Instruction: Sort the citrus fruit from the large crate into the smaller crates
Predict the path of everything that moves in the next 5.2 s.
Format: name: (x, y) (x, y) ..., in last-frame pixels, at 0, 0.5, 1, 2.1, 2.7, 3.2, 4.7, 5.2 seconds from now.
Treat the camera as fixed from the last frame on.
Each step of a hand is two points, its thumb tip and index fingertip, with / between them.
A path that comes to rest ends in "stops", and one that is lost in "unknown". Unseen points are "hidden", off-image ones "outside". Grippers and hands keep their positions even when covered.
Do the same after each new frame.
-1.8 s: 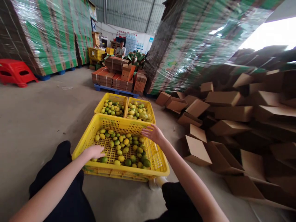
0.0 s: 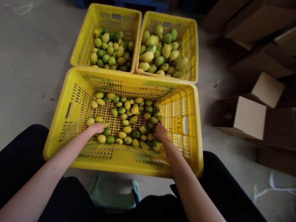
large green citrus: hidden hidden (174, 158) outside hidden (154, 160) hidden (144, 148)
small yellow citrus: hidden hidden hidden outside outside (121, 138) (116, 147) (113, 145)
right hand: (154, 134)/(155, 125) (145, 124)/(144, 117) (162, 165)/(177, 149) outside unknown

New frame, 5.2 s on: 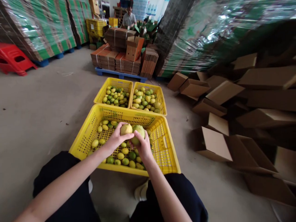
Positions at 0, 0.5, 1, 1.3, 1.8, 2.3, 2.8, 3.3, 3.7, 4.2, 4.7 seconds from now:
large green citrus: (138, 134) (135, 135) (138, 132) (142, 129) (135, 131) (140, 133) (142, 133) (140, 135) (140, 132) (137, 133) (138, 132)
small yellow citrus: (126, 130) (124, 129) (124, 126) (129, 127) (125, 122) (128, 127) (128, 130) (126, 135) (128, 128) (120, 130) (120, 126)
left hand: (134, 134)/(129, 126) (124, 119)/(127, 127) (128, 126)/(123, 121) (132, 134)/(128, 122) (124, 120)/(126, 118) (132, 133)/(130, 121) (132, 137)/(129, 126) (129, 125)/(129, 136) (125, 123)/(128, 122) (123, 117)/(126, 124) (117, 122)/(124, 122)
right hand: (133, 131)/(137, 131) (138, 124)/(133, 130) (135, 128)/(140, 126) (135, 133)/(145, 123) (136, 132)/(137, 126) (133, 135)/(138, 126) (135, 136)/(144, 125) (142, 127)/(136, 130) (144, 128)/(142, 127) (142, 126)/(136, 126) (142, 128)/(137, 126)

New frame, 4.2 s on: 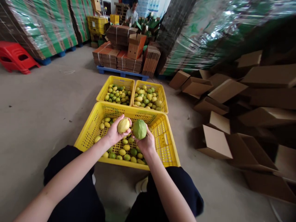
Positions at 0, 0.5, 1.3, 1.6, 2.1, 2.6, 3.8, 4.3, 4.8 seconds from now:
large green citrus: (140, 129) (140, 128) (142, 128) (144, 124) (140, 125) (142, 130) (143, 135) (159, 130) (147, 131)
small yellow citrus: (123, 126) (123, 123) (125, 120) (132, 122) (128, 120) (127, 124) (127, 126) (122, 168) hidden
left hand: (126, 114)/(129, 121) (120, 119)/(127, 119) (122, 115)/(131, 122) (135, 130)/(133, 116) (130, 122)/(130, 114) (125, 118)/(131, 118) (126, 117)/(131, 123) (127, 166)/(128, 162) (115, 140)/(114, 142)
right hand: (144, 123)/(139, 123) (144, 125)/(139, 123) (147, 120)/(139, 124) (137, 129)/(149, 117) (139, 128)/(143, 119) (145, 123)/(141, 124) (147, 123)/(141, 128) (168, 125)/(162, 127) (154, 125)/(150, 130)

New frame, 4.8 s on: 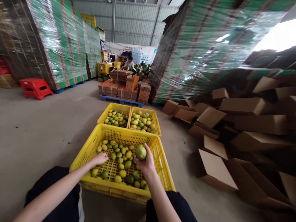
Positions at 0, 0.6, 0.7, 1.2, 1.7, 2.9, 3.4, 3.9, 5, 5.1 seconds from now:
large green citrus: (141, 152) (147, 130) (148, 126) (146, 124) stops
large dark green citrus with pale patch: hidden hidden hidden hidden hidden (124, 154) (122, 171) (126, 168) (136, 146) (135, 146)
small yellow citrus: hidden hidden hidden hidden hidden hidden hidden (114, 153) (124, 143) (123, 143)
left hand: (110, 159)/(109, 163) (99, 171)/(100, 168) (98, 172)/(99, 168) (99, 173)/(98, 171) (108, 152)/(108, 149) (120, 148)/(119, 147) (114, 150)/(112, 148) (122, 151)/(120, 150) (125, 149)/(126, 139) (125, 149)/(124, 138)

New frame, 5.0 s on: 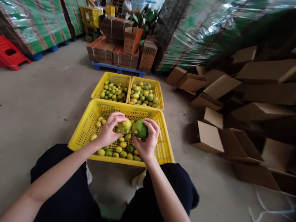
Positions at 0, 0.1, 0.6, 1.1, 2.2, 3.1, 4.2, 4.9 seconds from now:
large dark green citrus with pale patch: (140, 129) (139, 129) (132, 129) (138, 124) (131, 130) (134, 127) (135, 125) (134, 121)
small yellow citrus: (125, 126) (123, 126) (119, 124) (123, 122) (109, 123) (114, 124) (118, 122) (119, 120)
left hand: (126, 132)/(127, 121) (126, 133)/(125, 120) (121, 126)/(119, 119) (122, 128)/(121, 115) (109, 113)/(113, 117) (110, 118)/(116, 119) (125, 130)/(123, 116) (122, 127)/(121, 112)
right hand: (136, 131)/(143, 122) (132, 132)/(141, 121) (132, 125)/(135, 125) (131, 128)/(144, 121) (134, 121)/(130, 124) (138, 123)/(131, 122) (127, 130)/(143, 118) (130, 129)/(140, 116)

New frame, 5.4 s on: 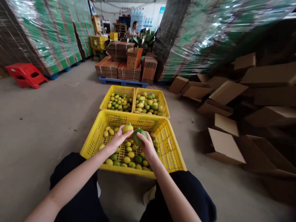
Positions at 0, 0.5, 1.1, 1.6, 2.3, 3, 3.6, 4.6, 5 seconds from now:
large dark green citrus with pale patch: (139, 137) (142, 139) (142, 138) (148, 134) (146, 132) (142, 135) (143, 131) (156, 130) (160, 130)
small yellow citrus: (128, 130) (127, 131) (123, 130) (126, 130) (120, 129) (120, 127) (123, 127) (137, 170) (127, 112)
left hand: (133, 130)/(130, 127) (124, 126)/(131, 128) (123, 124)/(128, 128) (124, 122)/(129, 125) (118, 120)/(122, 121) (119, 119)/(120, 121) (123, 120)/(125, 122) (137, 154)/(139, 155) (118, 117)/(120, 118)
right hand: (137, 133)/(140, 133) (145, 129)/(140, 132) (144, 129)/(141, 131) (152, 124)/(147, 126) (153, 124)/(148, 126) (143, 127)/(142, 129) (147, 126)/(143, 126) (159, 125)/(153, 126) (165, 126)/(158, 126)

